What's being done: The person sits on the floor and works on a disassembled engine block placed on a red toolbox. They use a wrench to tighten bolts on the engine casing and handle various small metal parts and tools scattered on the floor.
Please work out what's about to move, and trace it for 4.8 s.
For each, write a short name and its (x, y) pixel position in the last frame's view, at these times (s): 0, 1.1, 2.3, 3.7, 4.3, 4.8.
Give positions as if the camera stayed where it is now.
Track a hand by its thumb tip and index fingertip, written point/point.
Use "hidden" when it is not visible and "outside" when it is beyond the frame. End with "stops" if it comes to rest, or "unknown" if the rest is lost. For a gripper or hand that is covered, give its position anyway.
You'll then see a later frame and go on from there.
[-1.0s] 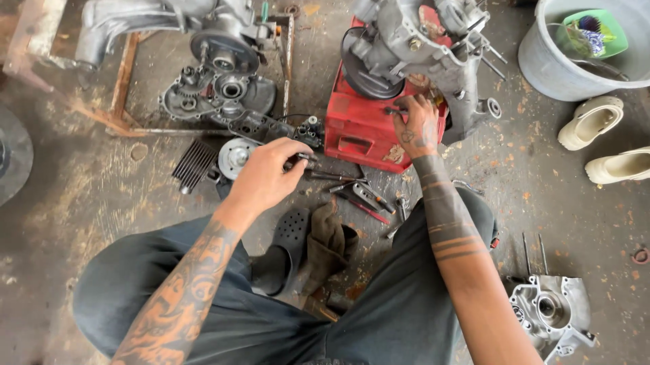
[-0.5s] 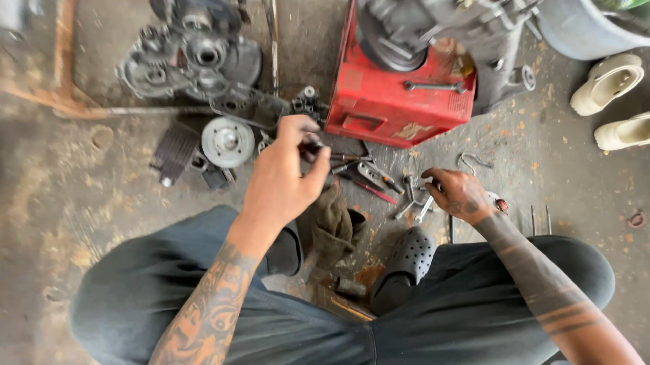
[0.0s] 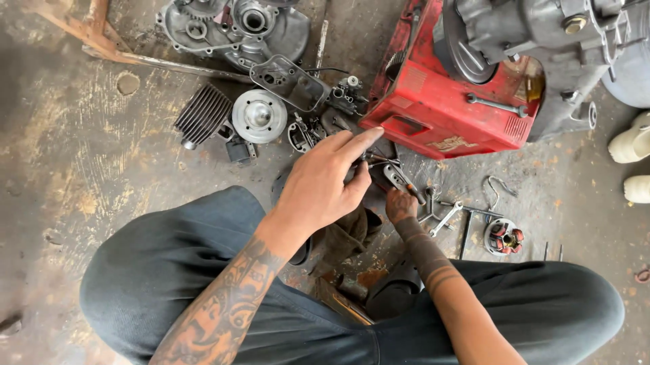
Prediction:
red-handled wire brush: (382, 185) outside outside outside outside outside
small metal bolt: hidden outside (618, 37) (612, 60) (610, 61) (606, 59)
left hand: (365, 167)/(381, 133) outside (613, 45)/(610, 52) (611, 93)/(590, 72) (604, 103)/(584, 77) (599, 93)/(580, 67)
right hand: (392, 197)/(394, 194) outside outside outside outside outside

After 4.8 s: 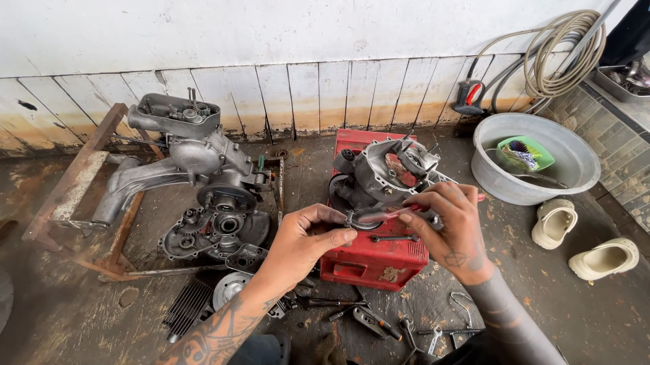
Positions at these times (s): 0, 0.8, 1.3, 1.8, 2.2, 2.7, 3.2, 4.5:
small metal bolt: (349, 219) (353, 217) (353, 214) (354, 214) (358, 228) (356, 233) (356, 229) (348, 228)
left hand: (351, 235)/(345, 224) (351, 233)/(351, 224) (349, 225)/(353, 220) (349, 224)/(358, 221) (351, 234)/(362, 232) (356, 241)/(356, 233) (357, 240)/(352, 231) (347, 238)/(344, 226)
right hand: (398, 214)/(406, 203) (407, 211)/(411, 201) (406, 210)/(412, 199) (402, 211)/(409, 199) (404, 225)/(408, 212) (401, 227)/(406, 212) (402, 222)/(408, 208) (416, 215)/(415, 209)

